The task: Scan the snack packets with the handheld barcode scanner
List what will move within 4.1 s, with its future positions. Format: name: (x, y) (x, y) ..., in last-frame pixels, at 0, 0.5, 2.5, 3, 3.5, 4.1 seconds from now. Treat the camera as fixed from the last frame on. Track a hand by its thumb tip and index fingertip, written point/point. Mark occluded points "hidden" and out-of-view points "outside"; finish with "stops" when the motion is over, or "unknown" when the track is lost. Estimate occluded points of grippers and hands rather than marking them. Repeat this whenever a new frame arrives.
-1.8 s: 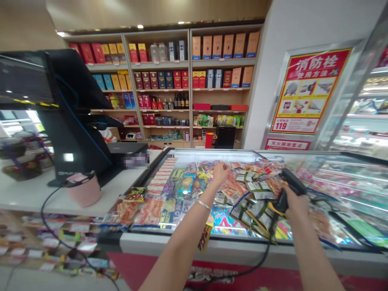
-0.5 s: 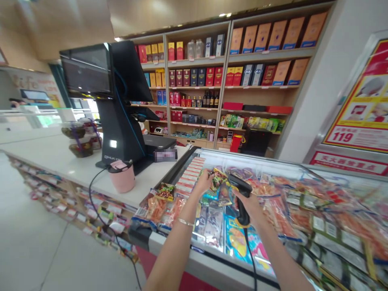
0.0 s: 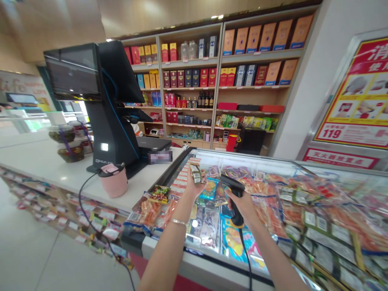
black handheld barcode scanner: (233, 195) (231, 198) hidden hidden (220, 190) (212, 195)
small green snack packet: (196, 173) (197, 173) (312, 192) hidden hidden hidden
clear blue-edged packet of orange snacks: (169, 213) (169, 213) (169, 213) (169, 213) (169, 213) (184, 211)
left hand: (190, 166)/(202, 170) (191, 165)/(203, 171) (313, 188)/(290, 184) (227, 148)/(221, 144) (186, 195)/(181, 187) (191, 195)/(185, 196)

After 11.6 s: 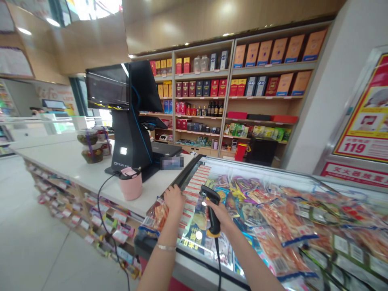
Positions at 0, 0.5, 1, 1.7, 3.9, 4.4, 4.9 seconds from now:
black handheld barcode scanner: (212, 205) (213, 204) (214, 203) (217, 201) hidden hidden (289, 205)
small green snack packet: (169, 192) (190, 178) (188, 183) (191, 183) (327, 231) (327, 231) hidden
left hand: (180, 194)/(177, 190) (194, 179)/(191, 175) (183, 174)/(189, 169) (187, 173)/(194, 168) (343, 248)/(317, 215) (326, 220)/(313, 203) (205, 182)/(200, 173)

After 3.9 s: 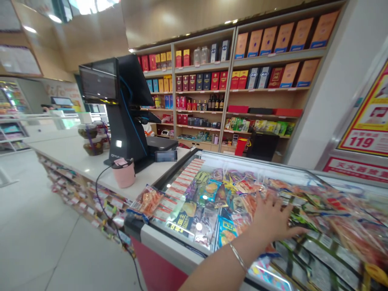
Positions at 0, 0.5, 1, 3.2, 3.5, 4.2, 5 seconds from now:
black handheld barcode scanner: hidden hidden (258, 192) (203, 194) (202, 195) (202, 195) (343, 232)
clear blue-edged packet of orange snacks: (147, 202) (147, 202) (147, 202) (176, 173) (174, 171) (183, 177) (275, 199)
left hand: (309, 233)/(292, 204) (293, 207)/(286, 192) (185, 172)/(184, 164) (174, 169)/(170, 175) (172, 168)/(168, 176) (179, 171)/(177, 178) (286, 207)/(280, 192)

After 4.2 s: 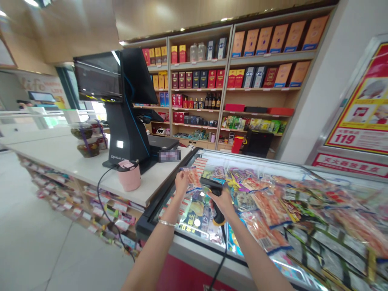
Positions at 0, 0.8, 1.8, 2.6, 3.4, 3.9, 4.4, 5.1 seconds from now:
black handheld barcode scanner: (214, 194) (353, 223) (322, 218) (323, 218) (324, 218) (329, 217) (299, 202) (268, 186)
clear blue-edged packet of orange snacks: (192, 177) (286, 195) (283, 197) (281, 194) (281, 194) (273, 181) (236, 162) (238, 162)
left hand: (188, 171)/(185, 178) (297, 202)/(290, 188) (289, 206)/(287, 191) (263, 186)/(260, 179) (272, 192)/(269, 190) (268, 188)/(264, 182) (237, 173)/(234, 169) (241, 173)/(237, 173)
right hand: (207, 191)/(211, 196) (337, 207)/(340, 216) (306, 207)/(313, 212) (313, 207)/(315, 212) (314, 208)/(316, 215) (319, 205)/(321, 212) unknown

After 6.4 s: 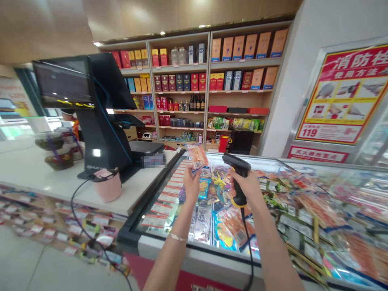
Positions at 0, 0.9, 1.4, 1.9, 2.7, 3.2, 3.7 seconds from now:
black handheld barcode scanner: (238, 175) (182, 186) (195, 183) (223, 184) (271, 186) (278, 187) (284, 184)
clear blue-edged packet of orange snacks: (240, 199) (240, 199) (240, 199) (240, 199) (247, 182) (236, 174) (232, 175)
clear blue-edged packet of orange snacks: (196, 156) (163, 181) stops
left hand: (200, 169)/(196, 169) (156, 187)/(152, 180) (153, 185)/(147, 176) (234, 179)/(226, 167) (236, 176)/(233, 169) (231, 172)/(229, 166) (228, 171)/(226, 165)
right hand: (228, 170)/(232, 177) (177, 184)/(179, 188) (190, 179)/(192, 184) unknown

